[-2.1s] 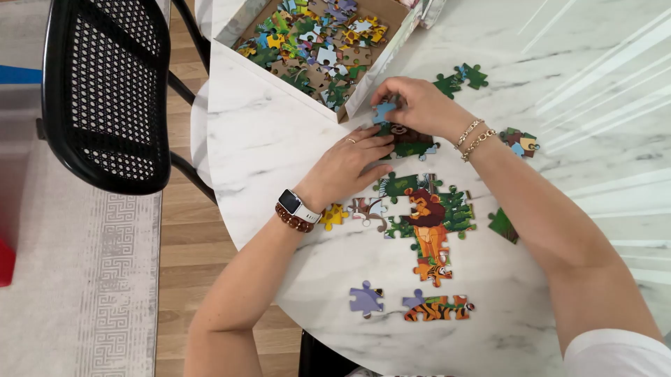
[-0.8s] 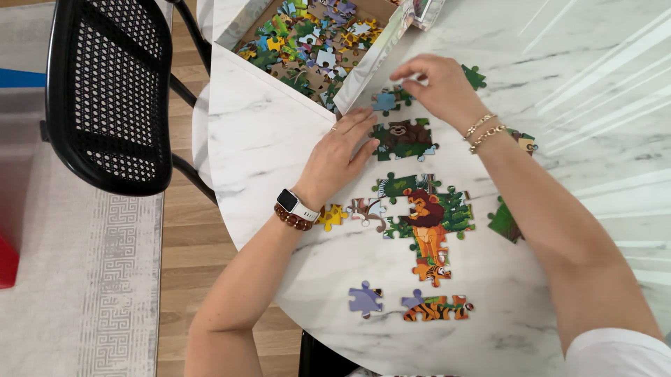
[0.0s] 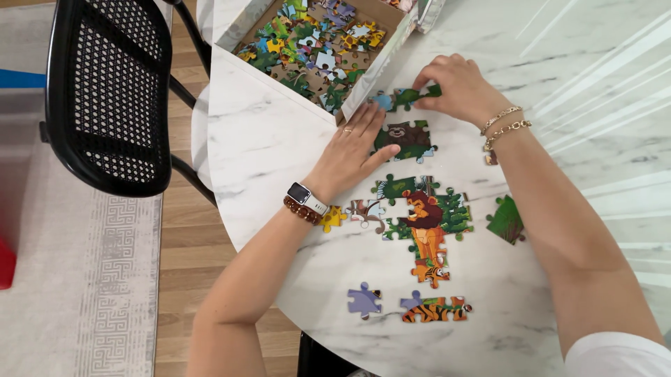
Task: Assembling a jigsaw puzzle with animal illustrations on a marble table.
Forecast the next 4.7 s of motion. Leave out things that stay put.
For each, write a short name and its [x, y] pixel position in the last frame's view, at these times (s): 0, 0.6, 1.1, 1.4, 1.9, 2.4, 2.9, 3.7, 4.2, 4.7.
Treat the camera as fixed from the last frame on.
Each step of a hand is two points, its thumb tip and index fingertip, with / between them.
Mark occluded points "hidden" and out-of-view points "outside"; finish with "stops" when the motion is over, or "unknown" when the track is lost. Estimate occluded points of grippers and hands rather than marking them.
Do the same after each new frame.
pale blue and brown puzzle piece: hidden hidden hidden hidden hidden hidden [318, 71] [346, 129] [293, 237] [283, 236]
giraffe pattern puzzle piece: hidden hidden hidden hidden hidden hidden [311, 39] [320, 85] [258, 53] [265, 52]
left hand: [395, 150]/[379, 111] [395, 154]/[376, 112] [359, 115]/[358, 107] [371, 124]/[363, 89] [367, 124]/[366, 95] [369, 126]/[364, 94] [328, 97]/[322, 86] [315, 97]/[332, 101] [261, 57]/[280, 58] [266, 56]/[285, 57]
right hand: [419, 108]/[421, 92] [426, 101]/[429, 86] [421, 61]/[428, 25] [400, 52]/[395, 23] [364, 40]/[366, 16] [359, 38]/[362, 28] [352, 58]/[340, 55] [375, 121]/[372, 118] [326, 222]/[319, 209] [315, 216]/[318, 209]

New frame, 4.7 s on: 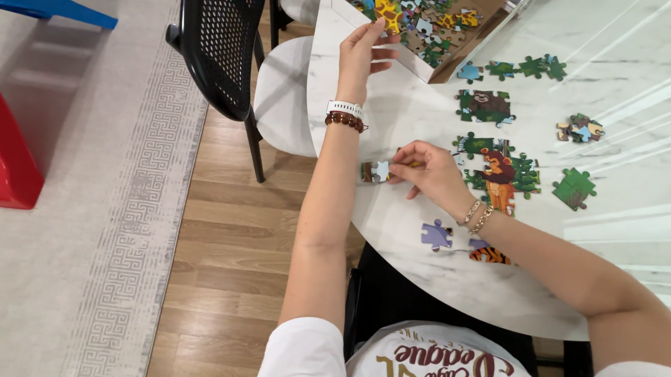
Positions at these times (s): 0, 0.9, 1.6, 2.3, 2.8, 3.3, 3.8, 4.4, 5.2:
giraffe pattern puzzle piece: [389, 13] [392, 20] [451, 116] [404, 152] [403, 166] stops
giraffe and green leaf puzzle piece: hidden hidden [459, 27] [459, 27] [459, 27] [432, 37] [433, 23] [403, 134] [414, 193]
left hand: [380, 20]/[390, 27] [381, 28]/[391, 42] [437, 124]/[441, 128] [386, 146]/[389, 136] [384, 134]/[385, 123] [387, 140]/[389, 126] [388, 140]/[390, 128] [390, 141]/[387, 133] [373, 131]/[377, 120]
right hand: [394, 167]/[395, 163] [395, 170]/[389, 133] [469, 107]/[457, 110] [417, 146]/[415, 138] [456, 84]/[452, 74] [429, 50]/[437, 36] [440, 12]/[437, 17] [414, 134]/[401, 108] [413, 178]/[404, 173]

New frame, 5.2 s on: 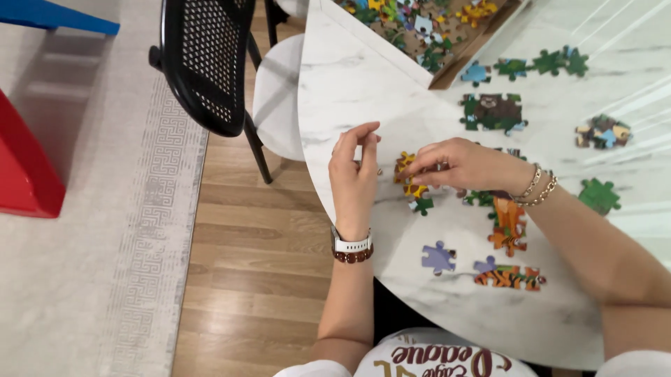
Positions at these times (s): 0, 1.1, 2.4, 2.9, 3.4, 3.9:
yellow and brown giraffe puzzle piece: [477, 12] hidden [461, 21] [430, 107] [404, 167] [412, 155]
left hand: [371, 137]/[376, 125] [369, 130]/[374, 123] [411, 172]/[396, 133] [376, 139]/[376, 123] [365, 139]/[370, 128] [362, 139]/[366, 129]
right hand: [416, 184]/[406, 178] [524, 65]/[521, 57] [461, 41]/[476, 25] [435, 116]/[424, 117] [418, 161]/[415, 159] [456, 38]/[452, 34]

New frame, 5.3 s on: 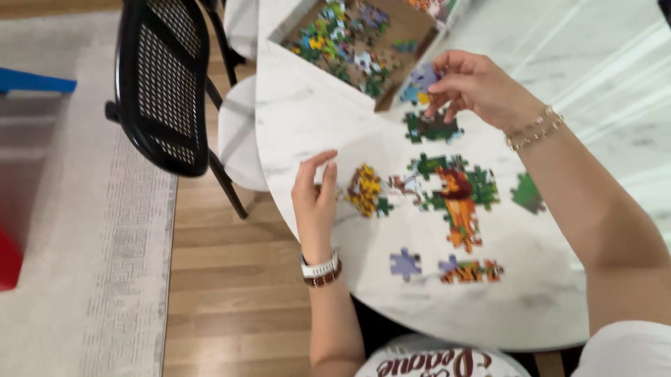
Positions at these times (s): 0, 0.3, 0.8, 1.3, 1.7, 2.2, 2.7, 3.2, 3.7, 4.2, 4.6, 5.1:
purple and yellow puzzle piece: [425, 83] [426, 194] [425, 215] [420, 219] [417, 217] [419, 221] [424, 223] [421, 223] [433, 224] stops
left hand: [332, 163]/[333, 154] [412, 199]/[408, 188] [407, 212]/[407, 191] [415, 271]/[417, 259] [413, 271]/[416, 260] [408, 270]/[412, 258] [408, 271]/[411, 262] [405, 271]/[409, 261] [383, 157]/[376, 140] [377, 150]/[367, 131] [368, 150]/[363, 135] [369, 146]/[368, 134]
right hand: [435, 87]/[429, 77] [433, 190]/[432, 191] [428, 215]/[427, 207] [427, 215]/[421, 204] [426, 212]/[422, 205] [424, 219]/[428, 212] [428, 220]/[433, 212] [428, 235]/[428, 215] [462, 191]/[462, 159] [398, 12]/[396, 5] [371, 34]/[384, 22] [389, 32]/[392, 28]

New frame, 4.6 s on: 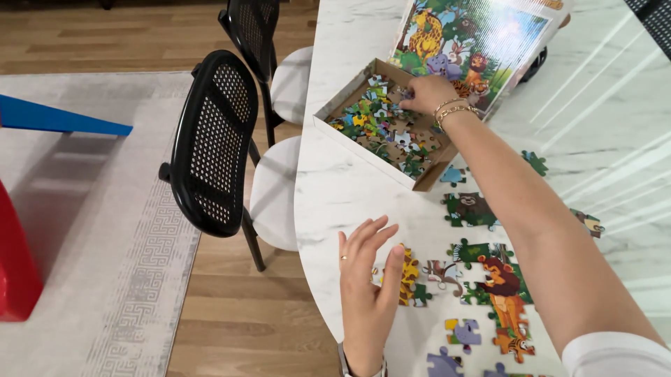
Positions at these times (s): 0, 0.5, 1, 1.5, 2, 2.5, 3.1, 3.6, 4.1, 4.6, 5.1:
green puzzle piece with tiger stripes: hidden hidden [455, 132] [485, 315] [507, 338] [460, 303] [535, 350] [509, 309] [500, 313] [505, 319] [514, 319]
purple hippo puzzle pieces: hidden hidden hidden [521, 346] [554, 368] [571, 333] [587, 345] [601, 357] stops
left hand: [399, 249]/[395, 230] [401, 246]/[400, 230] [400, 251]/[402, 234] [455, 295]/[470, 291] [473, 322]/[493, 325] [445, 306]/[446, 314] [512, 355]/[516, 347] [487, 358]/[481, 326] [502, 368]/[489, 331] [495, 366]/[489, 332] [463, 363]/[463, 340]
right hand: [400, 106]/[414, 95] [418, 104]/[421, 101] [455, 133]/[451, 123] [527, 339]/[535, 345] [558, 344]/[549, 340] [587, 341]/[568, 320] [558, 355]/[545, 316] [523, 302]/[512, 292] [508, 307]/[512, 299] [508, 341]/[490, 316] [529, 374]/[524, 348]

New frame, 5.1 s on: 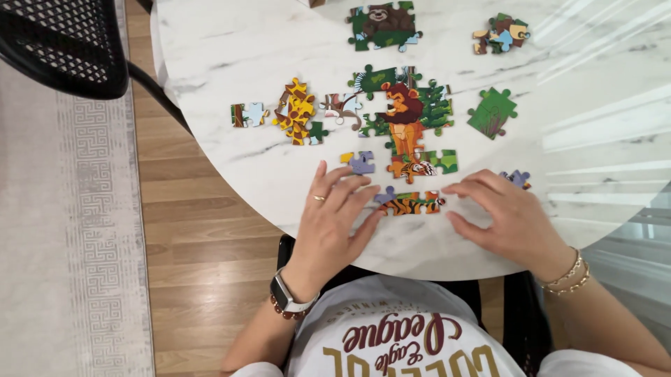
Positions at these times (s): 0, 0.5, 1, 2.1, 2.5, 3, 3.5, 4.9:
purple hippo puzzle pieces: [516, 180] [516, 180] [516, 180] [516, 180] [516, 180] [509, 191] [475, 207] [384, 158]
orange tiger puzzle piece: [427, 203] [424, 200] [421, 201] [442, 203] [447, 199] stops
left hand: [378, 213]/[376, 190] [396, 214]/[395, 193] [397, 217]/[395, 195] [412, 226]/[410, 200] [406, 232]/[408, 208] [414, 245]/[415, 222] [453, 229]/[452, 200] [378, 215]/[357, 166]
right hand: [450, 215]/[447, 192] [430, 212]/[436, 189] [426, 214]/[427, 187] [458, 203]/[455, 192] [473, 197]/[475, 182] [493, 214]/[522, 175] [487, 204]/[487, 180] [402, 155]/[401, 145]

